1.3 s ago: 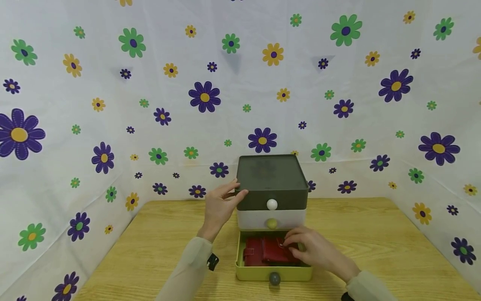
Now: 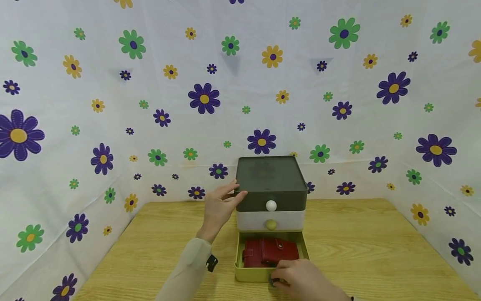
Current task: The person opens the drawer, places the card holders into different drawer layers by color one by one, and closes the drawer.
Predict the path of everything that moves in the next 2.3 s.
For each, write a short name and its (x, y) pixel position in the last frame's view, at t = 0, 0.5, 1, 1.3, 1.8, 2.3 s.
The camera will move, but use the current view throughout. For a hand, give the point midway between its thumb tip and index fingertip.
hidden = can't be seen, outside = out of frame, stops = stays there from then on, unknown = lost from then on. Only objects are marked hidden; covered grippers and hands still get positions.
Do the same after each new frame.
yellow-green drawer with dark knob: (272, 263) (272, 263) (272, 260) (272, 256) (272, 247) hidden
right hand: (263, 275) (264, 278) (265, 273) (263, 267) (264, 253) unknown

